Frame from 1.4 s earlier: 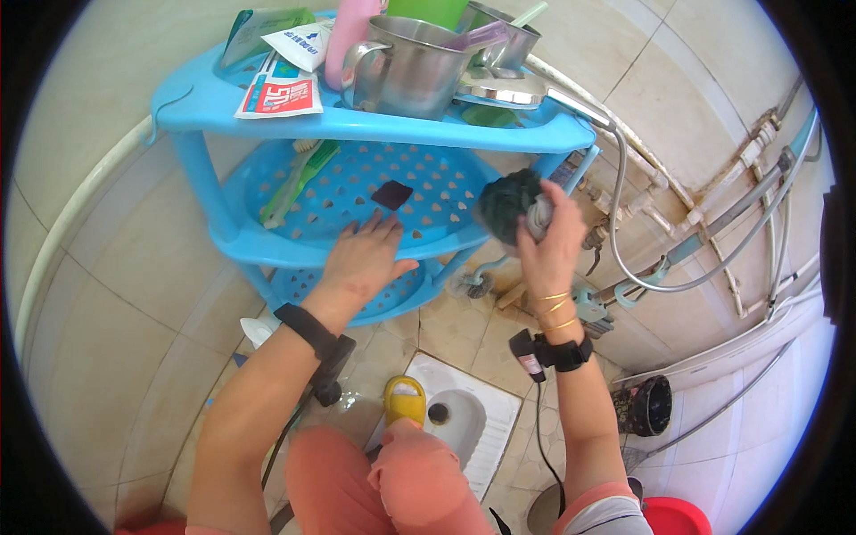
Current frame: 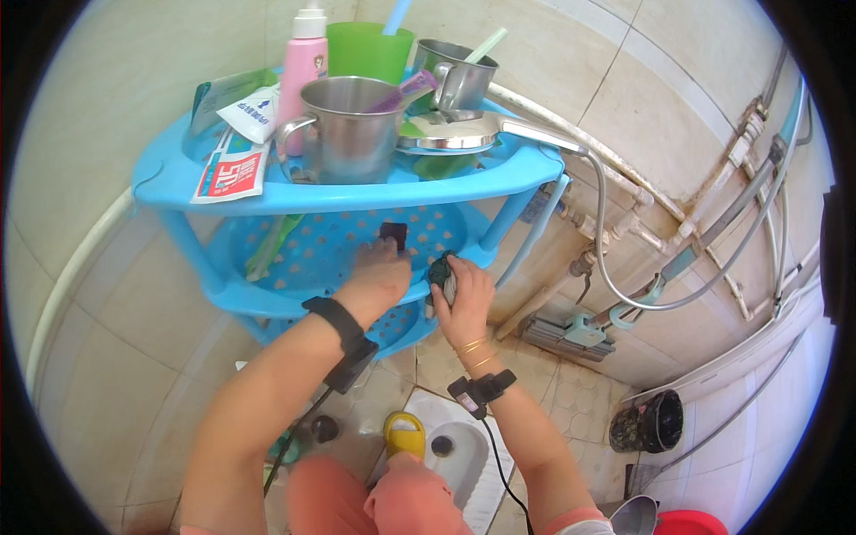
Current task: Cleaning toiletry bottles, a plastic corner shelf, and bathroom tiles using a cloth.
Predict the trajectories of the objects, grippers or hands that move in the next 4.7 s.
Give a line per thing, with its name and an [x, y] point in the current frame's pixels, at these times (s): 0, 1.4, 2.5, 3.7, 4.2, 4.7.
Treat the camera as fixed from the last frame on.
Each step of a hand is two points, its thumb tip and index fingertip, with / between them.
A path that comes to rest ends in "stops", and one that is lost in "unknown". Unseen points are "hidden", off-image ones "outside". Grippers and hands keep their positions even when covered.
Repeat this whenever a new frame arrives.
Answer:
grey-green cleaning cloth: [441, 277] [246, 294] [216, 269] [240, 307] [247, 278] [321, 302]
small dark scouring pad: [393, 235] [445, 234] stops
left hand: [410, 274]/[400, 250] [231, 278]/[209, 250] [249, 270]/[235, 245] [196, 260]/[230, 249] [209, 259]/[236, 245] [205, 278]/[199, 256]
right hand: [435, 289]/[452, 258] [253, 309]/[246, 262] [230, 290]/[208, 257] [252, 327]/[232, 295] [253, 285]/[245, 259] [330, 332]/[312, 305]

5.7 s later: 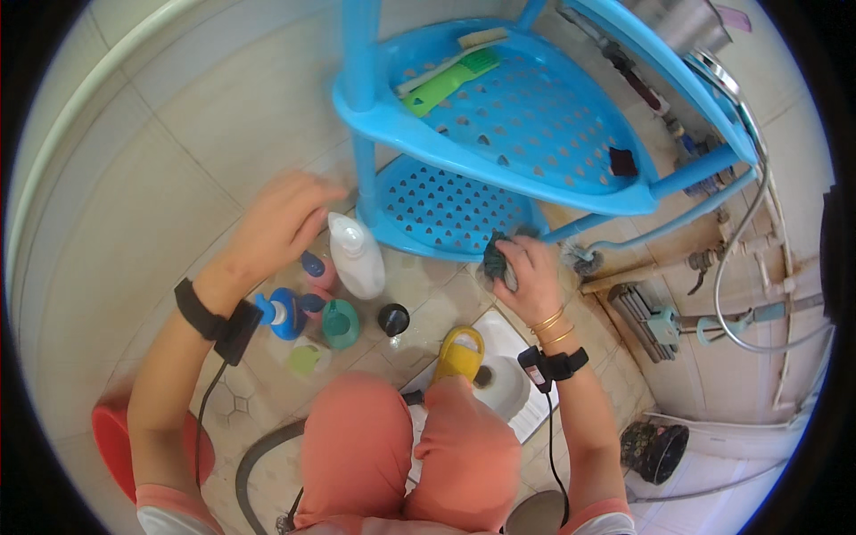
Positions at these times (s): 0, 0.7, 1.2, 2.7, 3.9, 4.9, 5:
grey-green cleaning cloth: [499, 262] [397, 248] [245, 28] [118, 159] [121, 125] [262, 69] [242, 111]
left hand: [323, 215]/[345, 190] [280, 290]/[285, 277] [154, 201]/[147, 145] [102, 231]/[70, 205] [98, 249]/[74, 216] [191, 224]/[178, 177] [196, 225]/[176, 177]
right hand: [499, 277]/[504, 243] [404, 267]/[391, 230] [231, 51]/outside [149, 152]/[115, 127] [127, 151]/[125, 114] [248, 86]/[274, 52] [237, 117]/[258, 82]

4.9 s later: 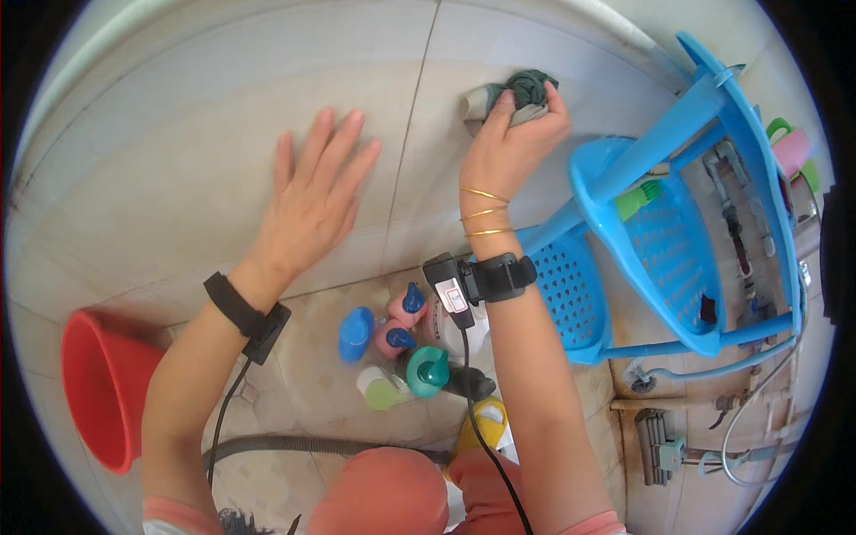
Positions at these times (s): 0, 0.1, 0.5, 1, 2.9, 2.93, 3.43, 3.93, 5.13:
grey-green cleaning cloth: [515, 100] [476, 126] [369, 241] [344, 284] [489, 292] [488, 293] [511, 280] [518, 294] [499, 293]
large white Accen pump bottle: [459, 330] [459, 330] [459, 330] [459, 330] [472, 325] [472, 327] [511, 330] [562, 333] [585, 302]
left hand: [343, 201]/[373, 145] [349, 205]/[376, 144] [393, 277]/[366, 192] [351, 295]/[352, 258] [482, 305]/[510, 271] [481, 306]/[509, 272] [509, 294]/[526, 256] [520, 310]/[535, 274] [504, 301]/[515, 269]
right hand: [491, 105]/[536, 93] [466, 128]/[509, 110] [373, 233]/[383, 202] [483, 267]/[474, 256] [474, 337]/[462, 320] [474, 339]/[463, 321] [515, 356]/[513, 333] [604, 355]/[588, 342] [516, 370]/[520, 352]

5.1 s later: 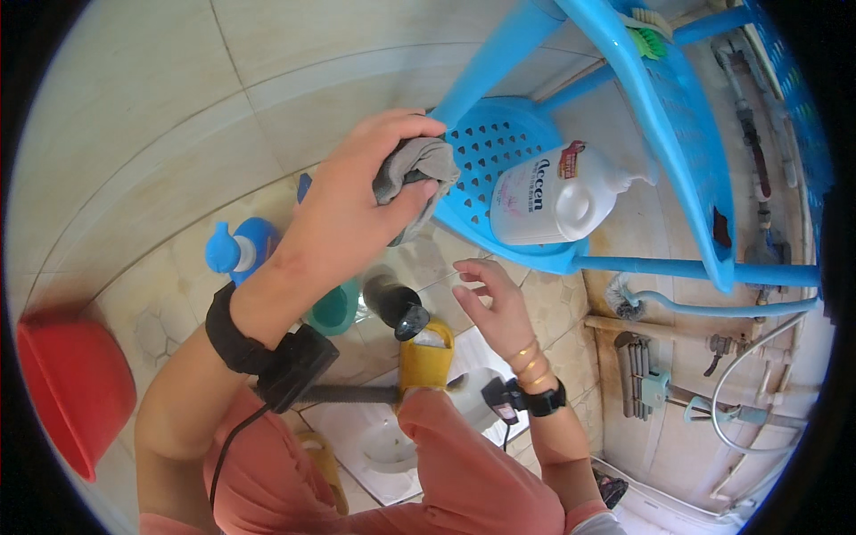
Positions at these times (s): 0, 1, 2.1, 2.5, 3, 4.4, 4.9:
grey-green cleaning cloth: [416, 177] [443, 192] [431, 185] [393, 163] [380, 170] [382, 185] [383, 187]
black pump bottle: [396, 304] [421, 294] [619, 183] [616, 185] hidden hidden hidden
teal green pump bottle: [333, 309] [333, 309] [333, 309] [333, 309] [333, 309] [525, 169] [514, 173]
left hand: [425, 189]/[441, 134] [450, 202]/[466, 151] [437, 193]/[453, 138] [405, 164]/[407, 116] [398, 167]/[400, 117] [394, 190]/[402, 143] [394, 189]/[399, 141]
right hand: [465, 292]/[470, 265] [443, 299]/[437, 279] [616, 172]/[611, 163] [601, 180]/[600, 173] [437, 298]/[441, 262] [509, 172]/[565, 139] [497, 164]/[556, 164]

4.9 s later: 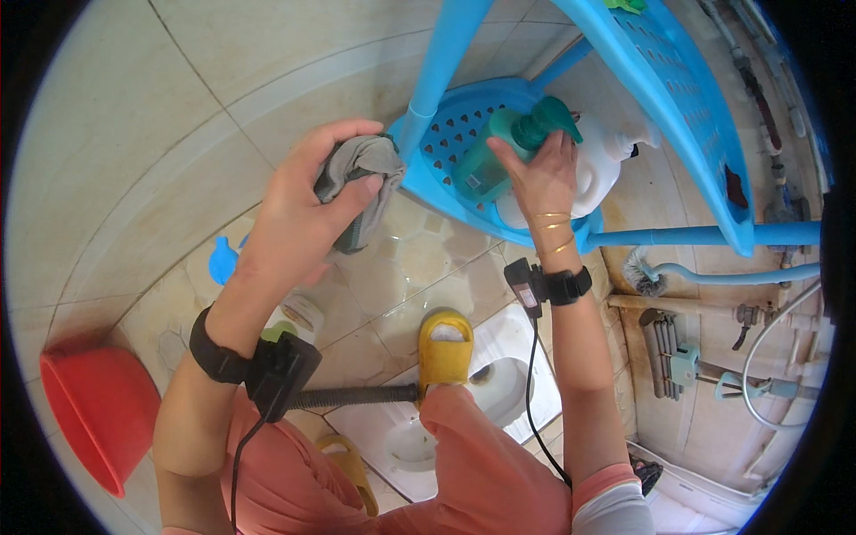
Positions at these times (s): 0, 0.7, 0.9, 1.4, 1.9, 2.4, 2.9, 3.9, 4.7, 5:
grey-green cleaning cloth: [361, 182] [366, 187] [345, 170] [269, 178] [308, 193] [457, 234] [462, 218] [281, 173] [323, 201] [332, 205]
teal green pump bottle: [506, 152] [516, 168] stops
white bottle with light green pump: [293, 322] [293, 322] [293, 322] [293, 322] [309, 318] [571, 272] [613, 209] [599, 193] stops
pink bottle with navy pump: hidden hidden [306, 263] [306, 263] [306, 263] [306, 263] [306, 263] [306, 263] [427, 212] [461, 144]
left hand: [371, 182]/[373, 135] [380, 184]/[383, 140] [353, 172]/[353, 131] [281, 163]/[281, 123] [322, 184]/[325, 140] [462, 246]/[475, 205] [470, 226]/[477, 189] [292, 168]/[299, 129] [328, 197]/[340, 162] [338, 202]/[349, 166]
right hand: [487, 146]/[549, 139] [506, 172]/[566, 170] [510, 200]/[551, 196] [318, 360]/[298, 303] [323, 346]/[299, 292] [555, 293]/[600, 256] [585, 217]/[618, 200] [342, 278]/[333, 248] [437, 186]/[450, 180] [482, 117]/[500, 116]

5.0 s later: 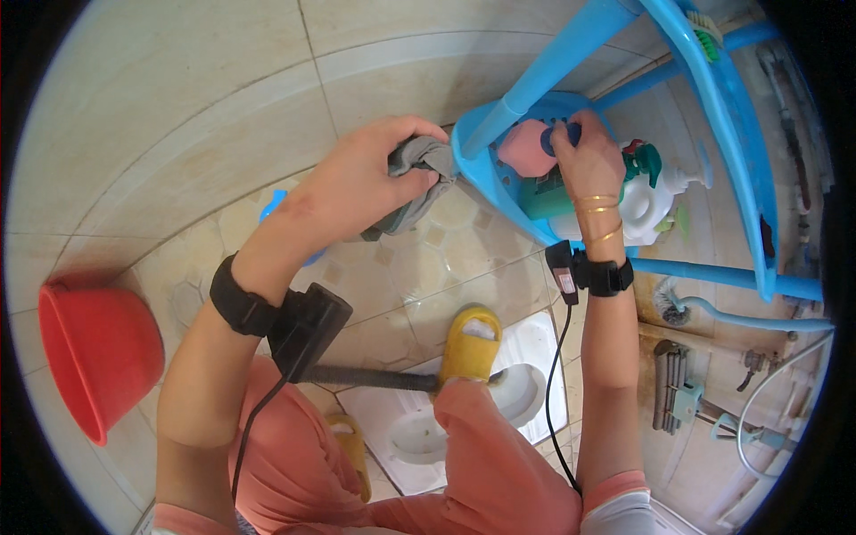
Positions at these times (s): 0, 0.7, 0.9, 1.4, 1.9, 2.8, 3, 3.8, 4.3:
grey-green cleaning cloth: [416, 179] [341, 141] [325, 140] [327, 149] [376, 171] [414, 191] [388, 167] [291, 125] [364, 133]
pink bottle with navy pump: [378, 191] [378, 191] [378, 191] [375, 187] [447, 221] [455, 222] [492, 233] [483, 232] hidden
blue pump bottle: [278, 211] [278, 211] [278, 211] [278, 211] [278, 211] [278, 211] [278, 211] [295, 239] [448, 215]
left hand: [424, 177]/[439, 145] [356, 130]/[364, 97] [340, 125]/[348, 93] [341, 138]/[346, 101] [385, 166]/[391, 130] [428, 185]/[428, 157] [403, 157]/[403, 130] [302, 103]/[300, 76] [378, 116]/[375, 85]
right hand: [559, 126]/[574, 129] [512, 154]/[528, 148] [426, 183]/[435, 164] [386, 182]/[401, 163] [465, 217]/[471, 196] [476, 231]/[480, 212] [512, 245]/[519, 222] [317, 239]/[298, 210] [469, 231]/[459, 208]

